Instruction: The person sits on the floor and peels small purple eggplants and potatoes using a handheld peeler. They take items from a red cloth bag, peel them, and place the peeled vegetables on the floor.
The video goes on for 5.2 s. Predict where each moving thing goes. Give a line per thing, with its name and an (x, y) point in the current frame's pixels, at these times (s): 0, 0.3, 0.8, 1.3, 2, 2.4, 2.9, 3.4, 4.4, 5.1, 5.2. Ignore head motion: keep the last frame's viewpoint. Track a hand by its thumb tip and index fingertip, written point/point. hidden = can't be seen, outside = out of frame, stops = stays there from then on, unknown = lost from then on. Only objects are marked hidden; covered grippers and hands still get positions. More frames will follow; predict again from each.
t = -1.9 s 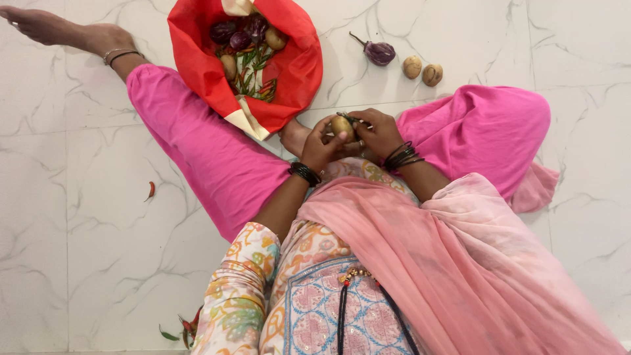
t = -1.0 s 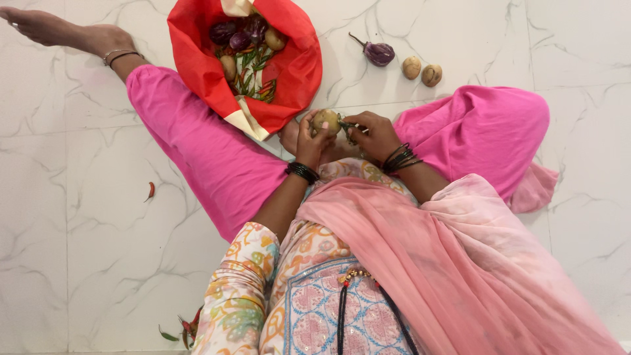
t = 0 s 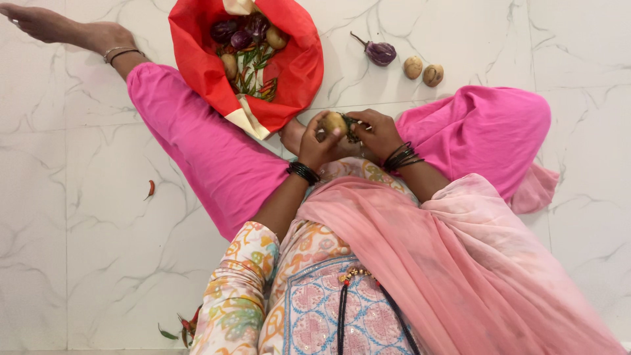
large brown potato: (334, 124) (329, 122) (324, 120) (327, 122) (330, 125) (330, 126) (329, 125) (330, 125) (342, 130) (364, 95) (369, 91)
green checked cloth: (351, 127) (348, 130) (346, 131) (348, 129) (349, 130) (348, 130) (347, 132) (348, 132) (355, 118) (418, 77) (433, 67)
left hand: (338, 131)/(328, 112) (336, 128)/(326, 111) (331, 126)/(320, 109) (329, 126)/(322, 109) (334, 127)/(326, 112) (337, 128)/(328, 113) (337, 127)/(325, 110) (335, 127)/(326, 114) (356, 134)/(342, 121) (376, 111)/(358, 91) (380, 109)/(362, 88)
right hand: (354, 128)/(348, 116) (352, 130)/(345, 119) (350, 133)/(344, 121) (351, 131)/(346, 118) (351, 131)/(348, 118) (351, 131)/(346, 118) (350, 133)/(345, 120) (351, 133)/(346, 120) (363, 120)/(357, 99) (425, 80)/(441, 54) (441, 73)/(460, 47)

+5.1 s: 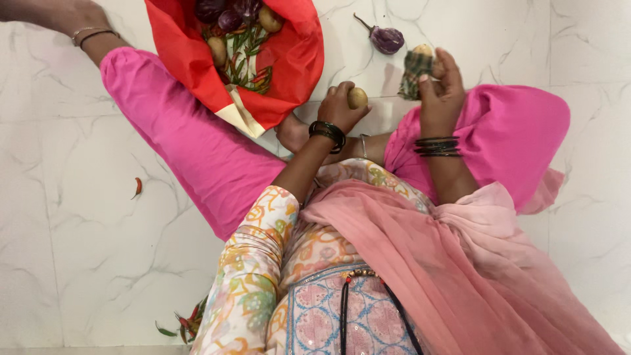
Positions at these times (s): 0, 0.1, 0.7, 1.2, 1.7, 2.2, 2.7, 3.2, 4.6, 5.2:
large brown potato: (357, 99) (362, 95) hidden hidden (423, 80) stops
pale yellow potato: (217, 51) (217, 51) (217, 51) (217, 51) (216, 51) (244, 77) (279, 103) (323, 121) (326, 117) (330, 117)
green checked cloth: (415, 75) (431, 65) (469, 55) (459, 51) (454, 51) (438, 59) (390, 86) (336, 128) (340, 117) (342, 115)
left hand: (370, 108)/(351, 86) (373, 106)/(355, 82) (442, 90)/(447, 59) (437, 84)/(440, 54) (237, 59)/(219, 31) (260, 80)/(244, 67) (262, 86)/(270, 89) (326, 123)/(329, 122) (329, 120)/(329, 113) (333, 121)/(331, 110)
right hand: (421, 79)/(440, 51) (439, 72)/(461, 44) (478, 60)/(499, 37) (468, 57)/(486, 32) (464, 56)/(480, 31) (449, 62)/(464, 38) (398, 85)/(408, 59) (354, 137)/(341, 127) (348, 130)/(343, 119) (351, 124)/(345, 115)

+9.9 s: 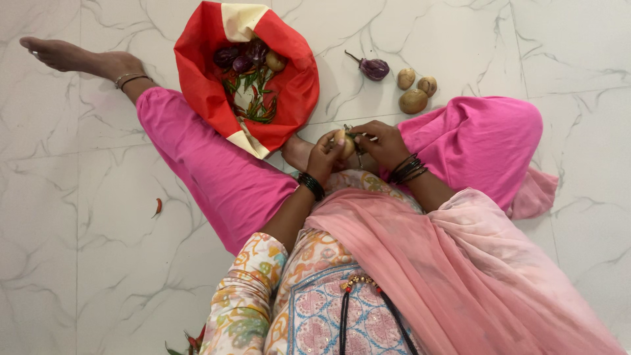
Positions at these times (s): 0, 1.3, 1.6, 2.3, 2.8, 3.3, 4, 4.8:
pale yellow potato: (342, 143) (342, 143) (329, 137) (331, 136) (328, 137) (335, 139) stops
left hand: (340, 140)/(340, 130) (341, 142)/(341, 130) (328, 138)/(326, 126) (329, 138)/(327, 127) (328, 138)/(324, 127) (332, 140)/(330, 128) stops
right hand: (357, 139)/(352, 131) (356, 142)/(350, 133) (351, 150)/(343, 141) stops

